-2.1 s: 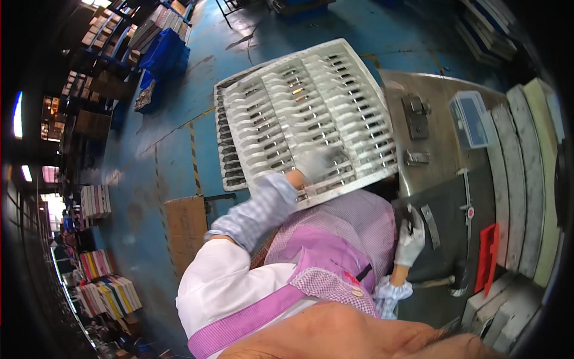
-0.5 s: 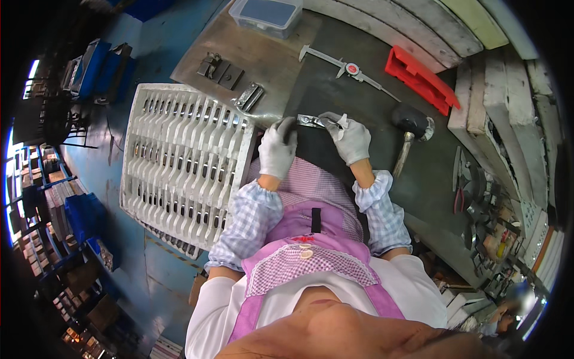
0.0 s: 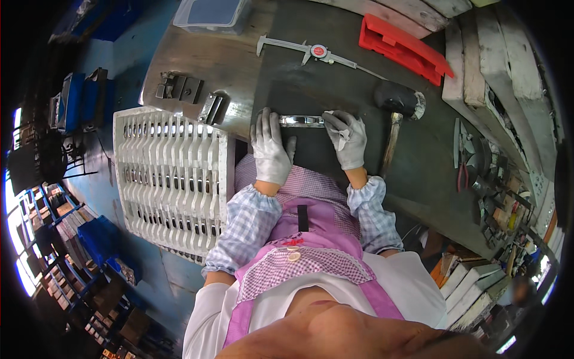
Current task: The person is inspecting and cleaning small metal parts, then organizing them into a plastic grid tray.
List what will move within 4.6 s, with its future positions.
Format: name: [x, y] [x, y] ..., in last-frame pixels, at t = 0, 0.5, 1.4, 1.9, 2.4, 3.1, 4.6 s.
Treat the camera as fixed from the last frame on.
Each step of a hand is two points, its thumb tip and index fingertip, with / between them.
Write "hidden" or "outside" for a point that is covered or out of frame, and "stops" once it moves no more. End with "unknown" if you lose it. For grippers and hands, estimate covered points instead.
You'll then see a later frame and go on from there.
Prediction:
rubber mallet with cloth-wrapped head: [398, 103] [398, 103] [415, 152] [417, 126] stops
curved metal gauge block: [286, 124] [286, 124] [286, 124] [286, 124] hidden hidden [296, 115]
chrome handle: [300, 120] [301, 121] [321, 142] [289, 120] [287, 120] [301, 122] [300, 87]
left hand: [293, 137]/[273, 112] [289, 132]/[277, 109] [324, 140]/[311, 143] [264, 130]/[253, 114] [289, 135]/[271, 112] [290, 133]/[272, 112] [292, 112]/[273, 102]
right hand: [327, 125]/[326, 116] [365, 129]/[376, 115] [417, 156]/[420, 142] [302, 119]/[302, 117] [295, 123]/[295, 117] [325, 128]/[325, 118] [318, 110]/[330, 98]

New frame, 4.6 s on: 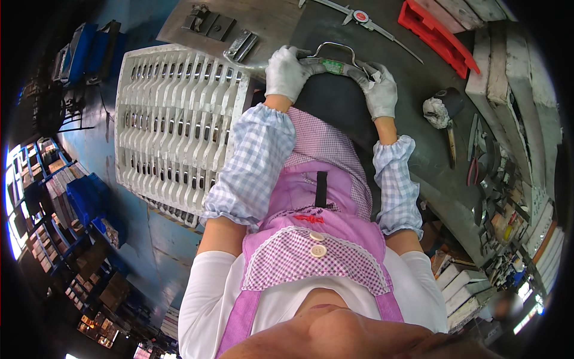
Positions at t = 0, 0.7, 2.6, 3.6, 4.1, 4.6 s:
curved metal gauge block: [332, 66] [302, 82] stops
chrome handle: [335, 47] [306, 92] hidden hidden hidden hidden
chrome handle: hidden hidden [320, 69] [331, 81] [330, 81] hidden
left hand: [323, 68]/[305, 55] [300, 104]/[295, 79] [295, 102]/[292, 86] [316, 94]/[305, 65] [314, 95]/[305, 67] [186, 140]/[183, 132]
right hand: [350, 72]/[361, 65] [308, 94]/[294, 86] [330, 71]/[324, 66] [357, 88]/[358, 78] [355, 94]/[361, 77] [295, 122]/[284, 105]

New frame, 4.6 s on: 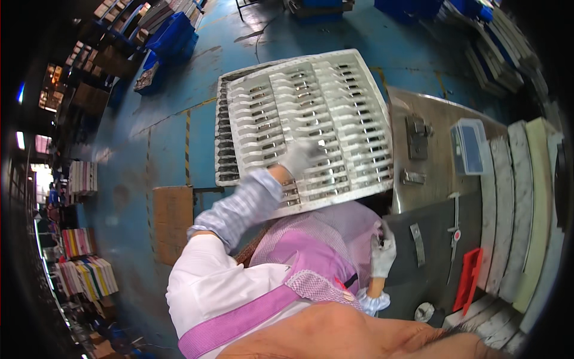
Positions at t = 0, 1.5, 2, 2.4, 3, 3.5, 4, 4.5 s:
white foam grid tray: [309, 130] [273, 154] [210, 243] [199, 231] [193, 219] [192, 216] stops
left hand: [319, 155]/[323, 148] [224, 195]/[225, 190] [215, 293]/[220, 287] [202, 275]/[207, 267] [188, 260]/[194, 254] [227, 221]/[235, 216] [238, 214]/[246, 211] [250, 223]/[257, 224]
right hand: [373, 238]/[381, 223] [345, 170]/[341, 165] [241, 222]/[254, 204] [238, 230]/[232, 219] [300, 193]/[293, 191] [316, 184]/[317, 175] [339, 189]/[340, 180] [343, 192]/[344, 188]

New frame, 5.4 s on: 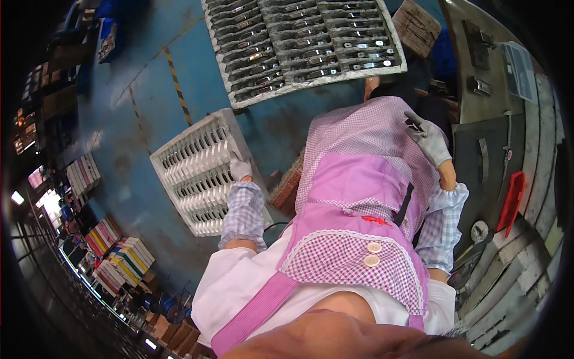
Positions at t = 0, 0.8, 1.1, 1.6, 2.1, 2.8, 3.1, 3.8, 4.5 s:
white foam grid tray: [205, 175] hidden hidden hidden hidden [163, 183] stops
white foam grid tray: hidden hidden hidden hidden hidden hidden [181, 11] [191, 31] [169, 51]
left hand: [249, 156]/[231, 151] [318, 9]/outside [391, 25]/[417, 21] [534, 107]/[547, 114] unknown

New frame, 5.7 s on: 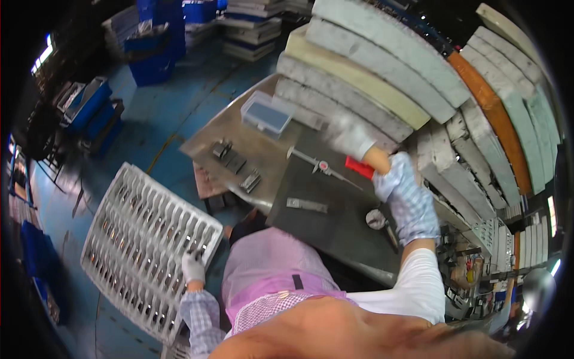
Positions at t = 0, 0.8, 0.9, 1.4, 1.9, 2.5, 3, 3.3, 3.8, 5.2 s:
white foam grid tray: [395, 40] [397, 69] [390, 70] [330, 124] [251, 173] [214, 207] [236, 197] stops
white foam grid tray: [381, 63] [381, 63] [381, 63] [381, 63] [381, 63] [381, 63] [381, 63] hidden hidden [444, 86]
chrome handle: hidden hidden hidden hidden hidden hidden [277, 196] [291, 185] [285, 180] hidden
left hand: [200, 254]/[200, 250] [321, 142]/[309, 119] [352, 121]/[338, 102] [232, 160]/[243, 153] [147, 254]/[152, 241] [116, 268]/[112, 279] [283, 200]/[277, 198] [293, 179]/[292, 184] [290, 175]/[287, 178] [400, 121]/[383, 110]
right hand: [323, 145]/[326, 137] [377, 106]/[397, 89] [372, 122]/[385, 102] [434, 137]/[428, 123] [339, 157]/[335, 147] [292, 204]/[286, 199] [333, 214]/[326, 213] [338, 219]/[330, 216] [346, 228]/[337, 220] [437, 108]/[440, 101]

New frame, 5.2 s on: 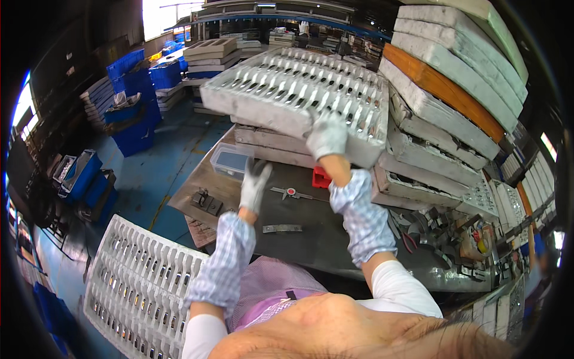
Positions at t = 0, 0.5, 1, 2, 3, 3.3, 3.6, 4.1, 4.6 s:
white foam grid tray: [300, 94] [287, 138] [218, 208] [147, 290] [147, 295] stops
left hand: [265, 166]/[255, 158] [223, 178]/[233, 167] [153, 271]/[159, 262] [97, 328]/[91, 323] [170, 263]/[178, 260] [170, 264]/[176, 261] [187, 271]/[183, 268] [189, 253]/[185, 254] [182, 241]/[178, 242]
right hand: [311, 124]/[315, 111] [375, 123]/[388, 120] [326, 179]/[326, 169] [222, 254]/[213, 250] [263, 276]/[257, 266] [266, 279]/[259, 270] [270, 276]/[262, 268] [254, 266]/[247, 257] [251, 260]/[244, 254]

